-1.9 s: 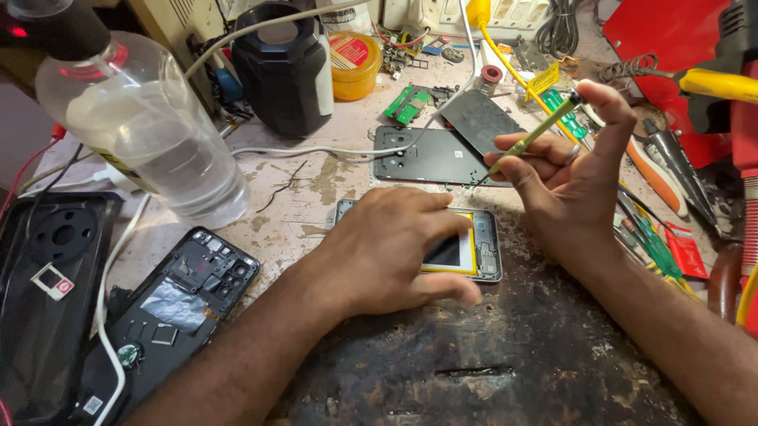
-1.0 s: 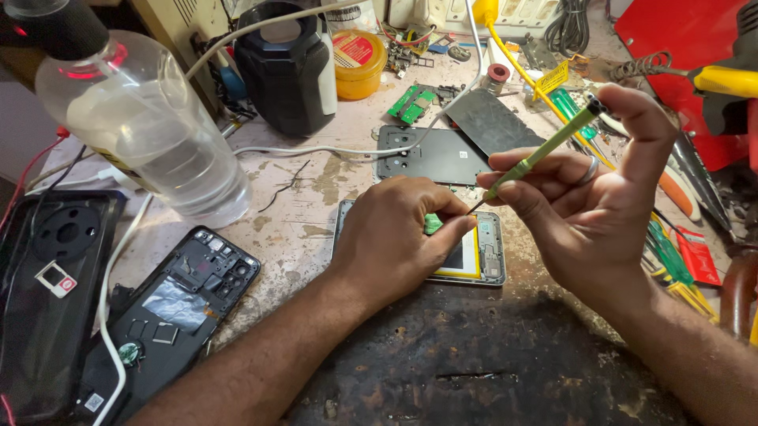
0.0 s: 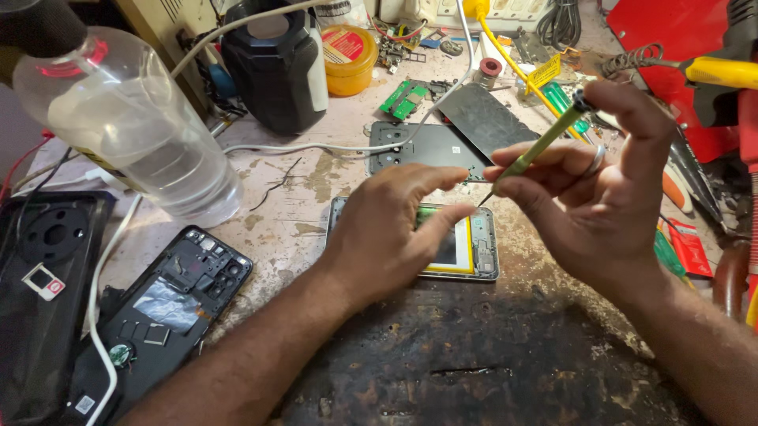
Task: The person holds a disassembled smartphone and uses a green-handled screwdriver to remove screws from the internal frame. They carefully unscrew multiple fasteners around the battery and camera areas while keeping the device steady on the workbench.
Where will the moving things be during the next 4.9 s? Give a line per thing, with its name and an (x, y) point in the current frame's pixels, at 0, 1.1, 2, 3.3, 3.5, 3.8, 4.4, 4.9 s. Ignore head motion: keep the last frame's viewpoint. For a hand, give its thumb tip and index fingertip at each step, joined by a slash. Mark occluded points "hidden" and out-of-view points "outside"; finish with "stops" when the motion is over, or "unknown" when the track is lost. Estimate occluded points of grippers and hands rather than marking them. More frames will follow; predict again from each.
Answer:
green-handled precision screwdriver: (537, 149) (527, 170) (522, 163) (520, 170) (521, 169) (518, 158) (502, 161) (528, 148)
left hand: (475, 210)/(465, 178) (461, 297)/(454, 233) (466, 296)/(457, 233) (457, 296)/(449, 236) stops
right hand: (508, 183)/(588, 104) (528, 165)/(572, 125) (507, 194)/(546, 138) (497, 197)/(549, 140) (498, 197)/(555, 139) (497, 191)/(547, 121) (483, 183)/(534, 132) (506, 176)/(570, 112)

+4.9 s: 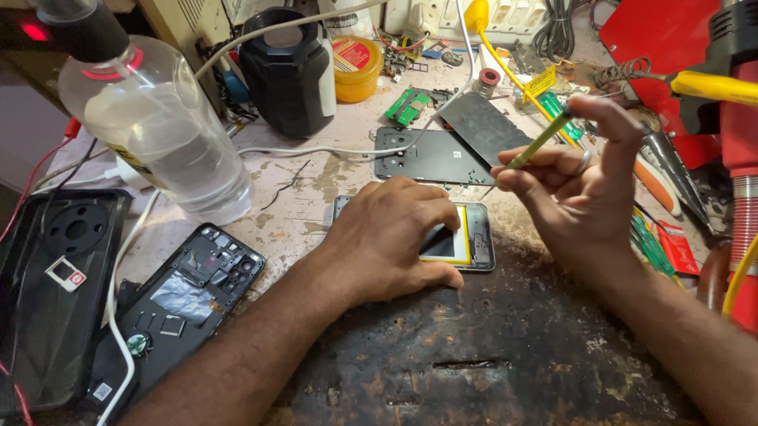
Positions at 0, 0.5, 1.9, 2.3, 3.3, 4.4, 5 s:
green-handled precision screwdriver: (532, 147) (530, 152) (510, 174) (513, 173) (506, 169) (506, 172) (533, 140)
right hand: (511, 174)/(573, 112) (506, 184)/(561, 109) (476, 196)/(539, 140) (485, 193)/(538, 143) (495, 189)/(536, 133) (481, 196)/(538, 136) (505, 155)/(578, 107)

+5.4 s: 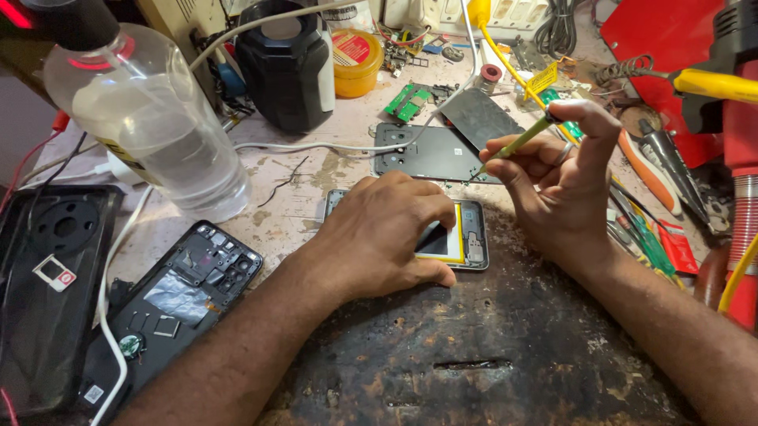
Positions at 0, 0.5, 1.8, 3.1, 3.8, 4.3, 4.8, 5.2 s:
green-handled precision screwdriver: (516, 143) (525, 142) (532, 149) (594, 146) (572, 148) (522, 153) (510, 161) (515, 169)
opened smartphone with yellow-edged battery: (423, 233) (422, 230) (415, 218) stops
left hand: (452, 292)/(443, 231) (453, 290)/(444, 229) (485, 263)/(454, 189) (488, 216)/(480, 205) (495, 208)/(492, 178) (449, 277)/(433, 217) (450, 278)/(438, 213) (448, 275)/(432, 216)
right hand: (495, 162)/(551, 120) (505, 163)/(566, 114) (514, 169)/(568, 105) (548, 174)/(668, 102) (525, 172)/(636, 109) (502, 177)/(559, 125) (493, 188)/(538, 125) (509, 174)/(569, 133)

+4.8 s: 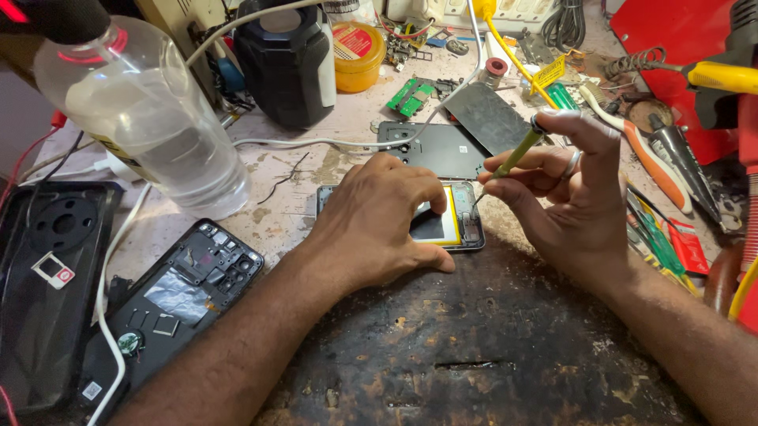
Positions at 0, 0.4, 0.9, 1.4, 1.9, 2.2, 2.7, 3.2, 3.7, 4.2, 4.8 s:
green-handled precision screwdriver: (512, 160) (517, 168) (515, 161) (510, 162) (505, 166) (505, 162) (507, 164) (504, 168) (504, 174) (544, 136) (545, 134)
opened smartphone with yellow-edged battery: (416, 217) (417, 218) (421, 218) (421, 219) (422, 218) (420, 220) (423, 220) (423, 220) (428, 222) (429, 227) (434, 228)
left hand: (450, 278)/(439, 212) (448, 275)/(432, 215) (452, 272)/(424, 203) (452, 274)/(432, 205) (457, 272)/(453, 184) (455, 271)/(459, 211) (456, 270)/(460, 214) (455, 272)/(459, 213) (457, 270)/(459, 212) (454, 281)/(461, 195) (470, 289)/(442, 212)
right hand: (495, 187)/(540, 123) (511, 173)/(572, 131) (504, 180)/(552, 134) (494, 181)/(544, 129) (493, 192)/(535, 141) (488, 192)/(530, 131) (493, 193)/(533, 139) (489, 191)/(536, 134) (486, 195)/(538, 141) (521, 154)/(583, 109) (520, 154)/(586, 102)

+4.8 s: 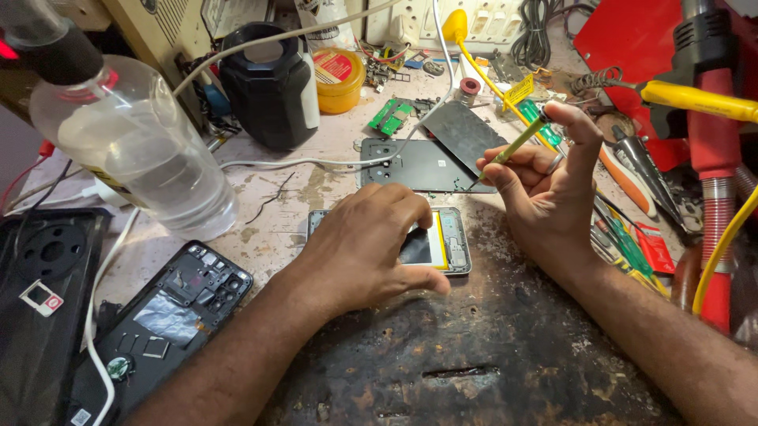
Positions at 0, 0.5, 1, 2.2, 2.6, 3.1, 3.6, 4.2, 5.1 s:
green-handled precision screwdriver: (510, 149) (511, 150) (513, 153) (513, 171) (509, 167) (506, 180) (490, 183) (488, 199) (489, 190)
left hand: (449, 299)/(418, 227) (449, 236)/(435, 199) (451, 225)/(449, 217) (456, 230)/(443, 225) (462, 235)/(443, 226) (439, 290)/(421, 240) (445, 283)/(424, 232) (442, 285)/(422, 233) (442, 272)/(423, 235)
right hand: (490, 168)/(544, 119) (488, 174)/(553, 108) (484, 181)/(557, 109) (480, 204)/(553, 137) (489, 197)/(554, 121) (494, 209)/(534, 137) (480, 215)/(515, 151) (499, 207)/(524, 169) (484, 209)/(512, 161)

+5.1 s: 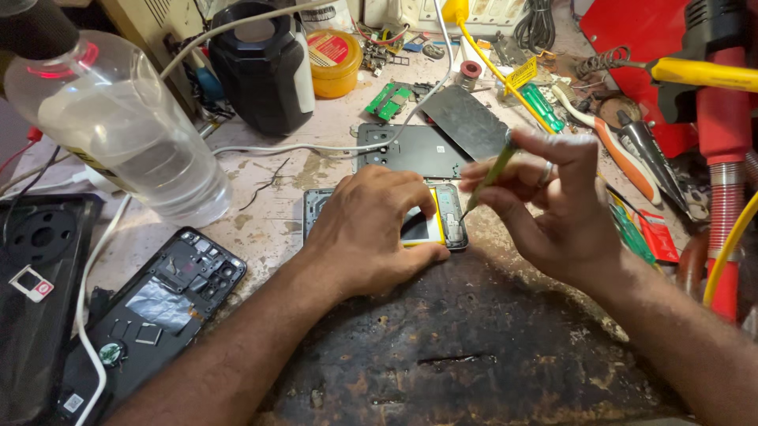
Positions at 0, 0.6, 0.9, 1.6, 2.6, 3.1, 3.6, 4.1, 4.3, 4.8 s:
green-handled precision screwdriver: (491, 175) (492, 185) (492, 186) (488, 189) (515, 128) (511, 130) (518, 133) (509, 142) (511, 144) (499, 157)
opened smartphone with yellow-edged battery: (404, 221) (404, 220) (402, 224) (402, 223) (400, 233) (401, 228) (397, 219) (380, 223) stops
left hand: (442, 260)/(424, 223) (441, 261)/(421, 221) (443, 262)/(423, 221) (441, 262)/(422, 223) (435, 283)/(425, 228) (439, 278)/(426, 223) (446, 268)/(417, 214) (457, 228)/(445, 212) (458, 221)/(446, 213) (456, 228)/(439, 221)
right hand: (486, 195)/(516, 145) (476, 214)/(526, 159) (479, 212)/(523, 155) (473, 219)/(517, 159) (492, 152)/(554, 92) (487, 155)/(546, 86) (489, 166)/(566, 88) (475, 182)/(560, 92) (473, 184)/(562, 90) (468, 194)/(544, 112)

